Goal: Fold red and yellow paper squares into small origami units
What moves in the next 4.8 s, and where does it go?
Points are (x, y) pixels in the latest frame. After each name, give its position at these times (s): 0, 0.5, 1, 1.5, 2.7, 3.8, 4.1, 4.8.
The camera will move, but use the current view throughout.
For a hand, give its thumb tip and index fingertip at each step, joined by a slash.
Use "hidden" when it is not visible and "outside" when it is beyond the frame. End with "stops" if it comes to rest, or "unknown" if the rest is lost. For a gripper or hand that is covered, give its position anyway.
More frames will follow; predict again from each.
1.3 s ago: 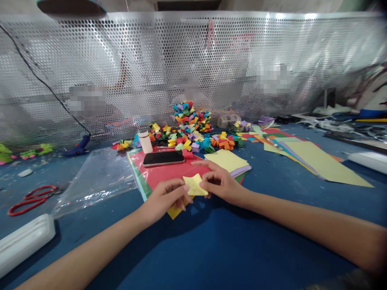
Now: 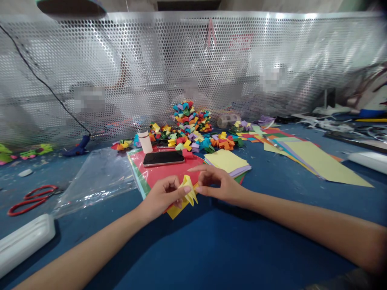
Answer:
pale yellow origami paper: (189, 190) (188, 185) (189, 177) (181, 165) (186, 172) (192, 177) (193, 176) (183, 167)
left hand: (193, 187)/(178, 194) (195, 193)/(176, 195) (189, 182)/(177, 189) (173, 174)/(178, 167) (191, 193)/(184, 173) (193, 198)/(191, 184) (193, 195)/(191, 183) (174, 176)/(174, 168)
right hand: (197, 191)/(190, 175) (194, 190)/(197, 178) (198, 183)/(189, 168) (199, 185)/(194, 177) (194, 183)/(197, 182) (195, 193)/(193, 189) (194, 189)/(194, 185) (203, 190)/(191, 174)

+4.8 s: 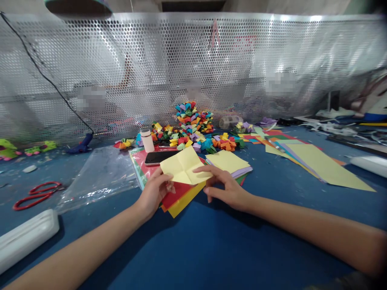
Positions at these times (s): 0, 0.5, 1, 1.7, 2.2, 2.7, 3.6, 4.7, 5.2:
pale yellow origami paper: (185, 167) (190, 163) (188, 167) (191, 167) (192, 168) (191, 173) (191, 173) (191, 165) (193, 179)
left hand: (176, 176)/(176, 168) (178, 170)/(175, 157) (186, 181)/(185, 168) (192, 193)/(188, 173) (193, 192)/(189, 176) (190, 187)/(192, 174) (195, 195)/(193, 175) (187, 181)/(189, 173) (179, 180)/(179, 178)
right hand: (204, 190)/(193, 173) (198, 185)/(191, 173) (202, 185)/(196, 184) (197, 180)/(196, 183) (196, 181)/(196, 175) (195, 187)/(195, 179) (196, 186)/(195, 179) (198, 179)/(193, 173) (203, 186)/(196, 181)

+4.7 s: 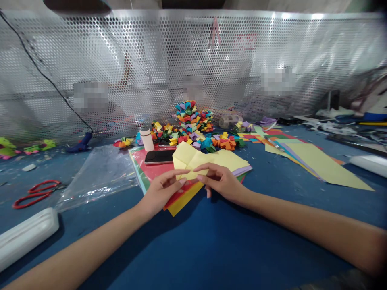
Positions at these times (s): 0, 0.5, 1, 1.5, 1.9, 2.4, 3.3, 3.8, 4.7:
pale yellow origami paper: (191, 164) (192, 178) (191, 173) (190, 171) (191, 171) (191, 171) (192, 172) (193, 172) (193, 175)
left hand: (187, 180)/(189, 172) (179, 178)/(179, 177) (183, 177)/(184, 166) (188, 183)/(184, 165) (192, 190)/(184, 165) (193, 192)/(185, 166) (194, 192)/(186, 167) (193, 193)/(187, 167) (192, 194)/(189, 171)
right hand: (197, 178)/(193, 172) (203, 184)/(196, 180) (202, 184)/(193, 175) (199, 186)/(196, 186) (195, 183)/(195, 180) (195, 182)/(201, 184) (196, 179)/(205, 176) (195, 188)/(193, 170) (206, 163)/(198, 165)

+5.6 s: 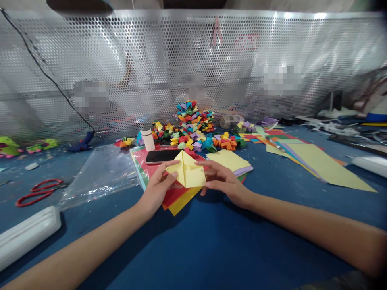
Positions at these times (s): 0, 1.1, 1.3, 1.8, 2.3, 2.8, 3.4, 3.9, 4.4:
left hand: (179, 172)/(180, 161) (186, 179)/(186, 164) (187, 180)/(186, 164) (187, 180)/(187, 164) (189, 184)/(188, 164) (189, 184)/(186, 164) (192, 196)/(190, 169) stops
right hand: (206, 185)/(194, 165) (203, 186)/(193, 177) (203, 185)/(197, 178) (207, 180)/(196, 174) (204, 184)/(194, 170) (199, 192)/(198, 183) (196, 182)/(197, 180) (197, 183)/(205, 177) (196, 180)/(208, 176)

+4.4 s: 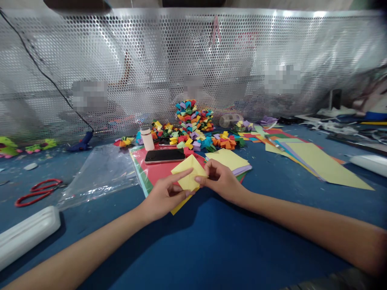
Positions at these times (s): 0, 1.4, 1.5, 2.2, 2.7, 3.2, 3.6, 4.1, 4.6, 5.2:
pale yellow origami paper: (190, 173) (189, 172) (188, 172) (186, 170) (183, 170) (184, 170) stops
left hand: (192, 193)/(189, 170) (194, 192)/(191, 168) (194, 192)/(189, 168) (192, 190)/(190, 166) (190, 183)/(183, 164) (193, 188)/(187, 164) (194, 191)/(190, 167) stops
right hand: (195, 179)/(207, 176) (196, 178)/(195, 153) (196, 177)/(195, 153) (199, 180)/(190, 167) (195, 189)/(192, 186) (194, 191)/(199, 184) (195, 193)/(209, 180) (194, 191)/(208, 180) (194, 190)/(203, 188) (193, 190)/(192, 186)

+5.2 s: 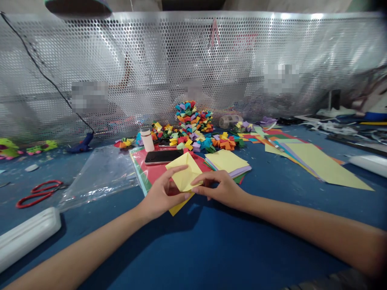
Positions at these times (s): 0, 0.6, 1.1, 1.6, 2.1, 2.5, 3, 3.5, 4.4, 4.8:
pale yellow origami paper: (186, 172) (186, 173) (187, 174) (188, 184) (188, 182) (186, 173) (186, 164) (184, 165) (181, 169) (182, 170)
left hand: (193, 195)/(188, 167) (192, 191)/(191, 170) (192, 189)/(193, 172) (190, 188)/(192, 185) (188, 185)/(188, 165) (179, 173)/(173, 153) (177, 170)/(172, 152) (180, 175)/(187, 170) (187, 182)/(187, 171) (188, 184)/(189, 173)
right hand: (192, 191)/(192, 186) (194, 185)/(191, 178) (195, 181)/(195, 163) (194, 190)/(189, 181) (195, 185)/(191, 175) (199, 182)/(203, 184) (196, 188)/(192, 178) (194, 191)/(189, 178) (194, 190)/(191, 184) (193, 190)/(191, 185)

